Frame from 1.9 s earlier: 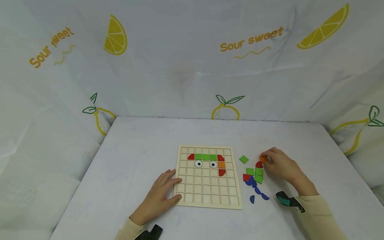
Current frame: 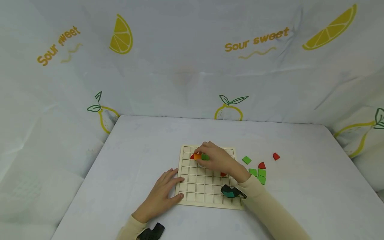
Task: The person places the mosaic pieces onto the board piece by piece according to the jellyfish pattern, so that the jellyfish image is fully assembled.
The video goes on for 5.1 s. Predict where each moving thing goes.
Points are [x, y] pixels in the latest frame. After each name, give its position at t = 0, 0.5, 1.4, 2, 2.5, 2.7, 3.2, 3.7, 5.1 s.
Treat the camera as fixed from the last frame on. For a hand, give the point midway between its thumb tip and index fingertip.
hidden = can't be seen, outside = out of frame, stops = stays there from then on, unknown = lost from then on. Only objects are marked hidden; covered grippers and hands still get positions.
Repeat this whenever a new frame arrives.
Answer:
orange square tile: [197, 157] [193, 161] stops
right hand: [200, 159] [196, 163] [200, 164] [201, 163] [198, 166] [201, 164] [229, 160] [254, 159] [266, 167]

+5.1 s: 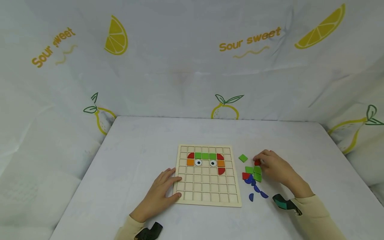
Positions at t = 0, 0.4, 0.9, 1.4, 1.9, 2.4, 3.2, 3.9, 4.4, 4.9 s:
red quarter-circle tile: [257, 163] [248, 157] [229, 155] [205, 163] [191, 169] stops
right hand: [262, 164] [253, 159] [232, 159] [207, 170] [195, 175] [193, 172] [192, 174] [210, 162] [239, 147] [246, 155]

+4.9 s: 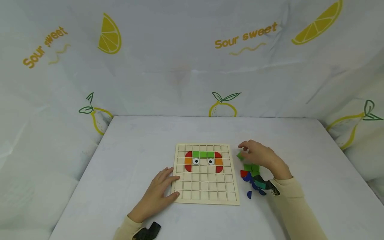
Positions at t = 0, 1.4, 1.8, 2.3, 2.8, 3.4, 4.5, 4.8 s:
green square tile: [240, 156] [216, 160] [212, 165] [211, 168] stops
right hand: [244, 153] [219, 163] [215, 168] [215, 170] [214, 171] [220, 166] [245, 162] [246, 161]

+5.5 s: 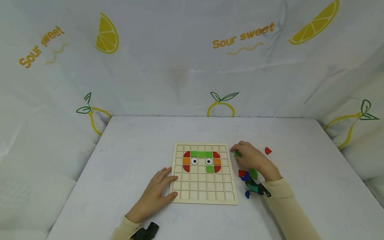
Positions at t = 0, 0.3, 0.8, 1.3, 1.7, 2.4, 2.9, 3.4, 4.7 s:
green square tile: [238, 154] [235, 152] [218, 156] [206, 166] [204, 168] stops
right hand: [239, 155] [236, 153] [219, 160] [207, 170] [204, 173] [204, 175] [204, 175] [203, 173] [225, 154]

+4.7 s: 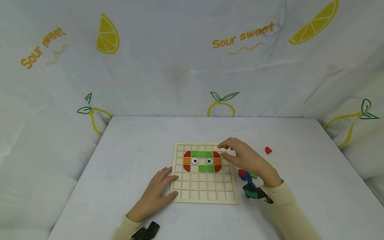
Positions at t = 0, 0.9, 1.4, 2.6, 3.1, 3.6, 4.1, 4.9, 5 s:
green square tile: hidden [254, 167] [248, 160] [237, 152] [224, 154] [208, 157] [196, 165] stops
right hand: [225, 153] [258, 162] [252, 157] [239, 152] [227, 154] [210, 161] [199, 170] [197, 174] [197, 174]

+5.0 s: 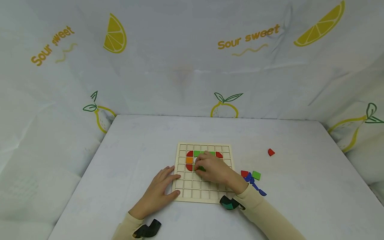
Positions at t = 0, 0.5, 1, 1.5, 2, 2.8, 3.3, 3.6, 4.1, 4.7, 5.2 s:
green square tile: [256, 175] [256, 175] [256, 175] [256, 175] [257, 175] [257, 174] [247, 168] [233, 165] [213, 168] [206, 174] [205, 176]
right hand: [199, 173] [201, 166] [218, 157] [240, 161] [251, 169] [258, 179] [249, 172] [235, 169] [215, 172] [207, 178] [206, 180]

